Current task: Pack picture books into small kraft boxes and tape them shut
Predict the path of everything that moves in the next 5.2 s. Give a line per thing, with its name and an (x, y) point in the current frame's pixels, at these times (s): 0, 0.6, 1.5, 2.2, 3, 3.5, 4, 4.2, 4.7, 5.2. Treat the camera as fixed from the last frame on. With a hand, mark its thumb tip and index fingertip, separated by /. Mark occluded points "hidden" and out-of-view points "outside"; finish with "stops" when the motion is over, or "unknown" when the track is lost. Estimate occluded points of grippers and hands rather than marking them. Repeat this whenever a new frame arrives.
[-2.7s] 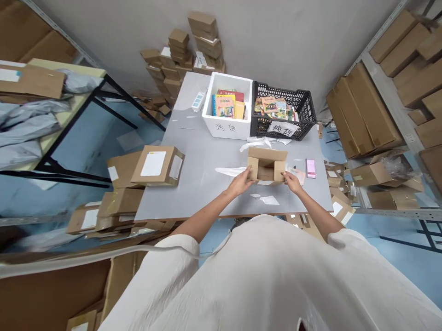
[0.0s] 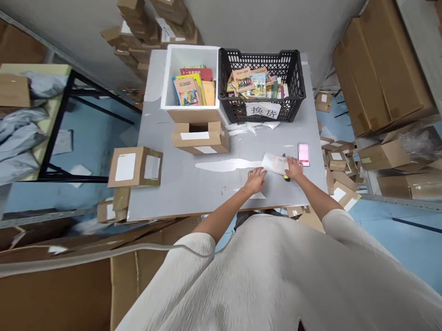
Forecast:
white translucent wrapping sheet: (275, 164) (272, 168) (254, 180) (242, 176) (238, 178) (240, 180) (241, 179) (245, 178) (254, 177) (259, 175)
small orange picture book: hidden hidden (251, 174) (249, 171) (254, 172) (255, 172) (255, 172) (259, 171) (263, 172) (274, 171)
left hand: (262, 182)/(267, 172) (263, 174)/(266, 164) (243, 178)/(242, 172) (240, 183)/(248, 178) (225, 180)/(225, 172) (234, 187)/(237, 184) (239, 187)/(238, 184) (242, 185)/(238, 182) (257, 182)/(256, 179) (264, 183)/(259, 176)
right hand: (284, 170)/(285, 160) (276, 163)/(272, 163) (262, 177)/(264, 171) (253, 182)/(252, 180) (261, 176)/(263, 175) (255, 176)/(264, 174) (258, 173)/(262, 173) (264, 173)/(266, 173) (269, 173)/(270, 174) (280, 172)/(280, 173)

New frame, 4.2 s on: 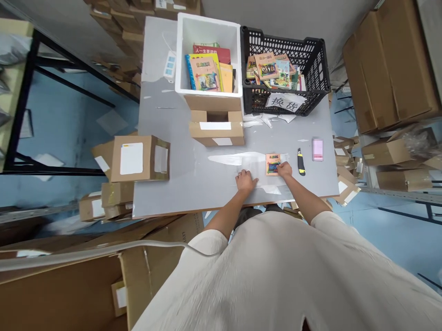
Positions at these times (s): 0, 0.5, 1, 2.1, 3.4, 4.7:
white translucent wrapping sheet: (258, 171) (268, 170) (273, 168) (262, 163) (218, 105) (218, 121)
small orange picture book: (273, 165) (279, 165) (288, 164) (284, 158) stops
left hand: (256, 178)/(251, 175) (272, 175)/(269, 172) (277, 177)/(272, 169) (255, 163)/(260, 161) (219, 118)/(223, 118) (219, 131)/(223, 126)
right hand: (277, 167)/(279, 167) (283, 166)/(284, 167) (293, 166)/(292, 167) (265, 165)/(263, 154) (229, 117)/(224, 115) (228, 131)/(223, 122)

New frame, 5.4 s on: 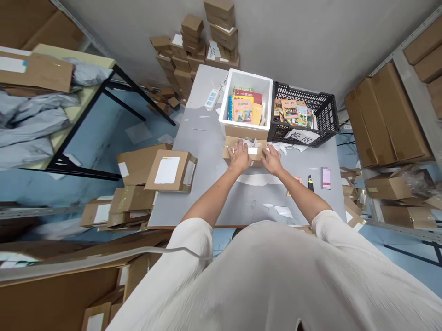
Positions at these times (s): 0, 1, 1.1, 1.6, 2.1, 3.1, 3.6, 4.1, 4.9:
small orange picture book: (298, 181) (293, 185) (293, 185) (291, 185) (290, 187) (286, 183) (284, 180) (280, 182) (264, 163)
left hand: (249, 158)/(248, 144) (285, 194)/(288, 187) (286, 199)/(289, 191) (286, 203)/(286, 192) (292, 195)/(287, 193) (276, 189)/(277, 189) (287, 182)/(284, 188) (279, 179)/(276, 184) (259, 175)/(257, 176)
right hand: (261, 158)/(260, 150) (295, 190)/(293, 187) (294, 193)/(292, 191) (294, 193)/(292, 188) (290, 190)/(291, 189) (288, 189)/(292, 190) (283, 190)/(282, 191) (288, 189)/(287, 185) (270, 173)/(272, 173)

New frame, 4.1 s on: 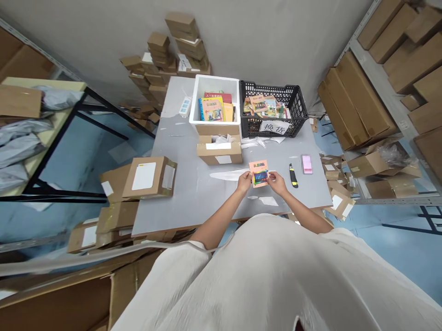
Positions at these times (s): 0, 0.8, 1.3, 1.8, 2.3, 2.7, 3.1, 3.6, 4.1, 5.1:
open kraft box: (220, 146) (220, 146) (220, 146) (220, 146) (220, 146) (220, 148) (222, 148) (224, 148) (228, 158) (121, 206)
white translucent wrapping sheet: (222, 139) (222, 139) (222, 139) (222, 139) (222, 139) (222, 139) (222, 139) (224, 145) (229, 153) (117, 198)
small orange picture book: (259, 173) (236, 156) (218, 129) (215, 114) (215, 110) stops
left hand: (256, 169)/(255, 175) (235, 168)/(234, 169) (215, 137)/(214, 140) (211, 134)/(207, 128) (208, 141)/(209, 136) (205, 146)/(207, 140) (206, 155)/(199, 146) (208, 161)/(200, 151) (212, 175)/(204, 164) (106, 239)/(74, 239)
right hand: (267, 178)/(267, 175) (244, 164)/(248, 164) (225, 135)/(229, 137) (222, 131)/(225, 128) (216, 136)/(214, 129) (222, 134)/(220, 131) (241, 146)/(242, 141) (242, 153)/(246, 145) (250, 161)/(252, 151) (171, 189)/(168, 177)

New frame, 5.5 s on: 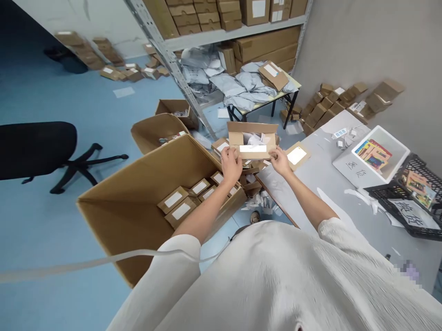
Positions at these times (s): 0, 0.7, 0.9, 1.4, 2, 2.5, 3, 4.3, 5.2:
sealed kraft box with white label: (297, 155) (297, 155) (295, 156) (292, 158) (293, 163) (314, 185) (334, 212) (344, 224) (346, 223)
left hand: (240, 158)/(238, 148) (259, 164)/(262, 156) (267, 166)/(270, 159) (285, 172)/(287, 165) (286, 174)/(285, 163) unknown
right hand: (270, 157)/(268, 153) (278, 160)/(277, 158) (286, 163)/(284, 160) (302, 160)/(303, 157) (305, 168)/(306, 162) (326, 197)/(330, 192) (346, 231)/(348, 227) (364, 233)/(367, 228) (364, 234)/(363, 235)

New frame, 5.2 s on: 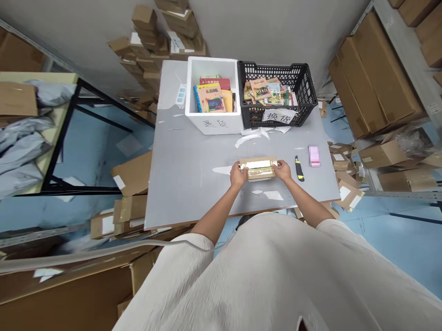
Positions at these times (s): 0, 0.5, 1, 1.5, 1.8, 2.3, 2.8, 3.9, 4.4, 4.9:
sealed kraft box with white label: (258, 169) (261, 167) (262, 167) (262, 167) (264, 164) (264, 167) (265, 167) (234, 167) (238, 165) (270, 158)
left hand: (246, 168)/(241, 162) (247, 168)/(242, 157) (247, 171)/(244, 173) (250, 173)/(243, 157) (251, 164)/(244, 155) (249, 170)/(246, 166) (261, 178)/(264, 167) (227, 183)/(230, 170) (235, 182)/(235, 167) (264, 174)/(267, 161)
right hand: (273, 165)/(275, 163) (274, 165)/(278, 155) (276, 168)/(281, 165) (273, 169)/(278, 157) (276, 161)/(282, 153) (278, 168)/(283, 165) (278, 169)/(280, 166) (244, 175)/(243, 166) (249, 172)/(248, 164) (281, 164)/(279, 158)

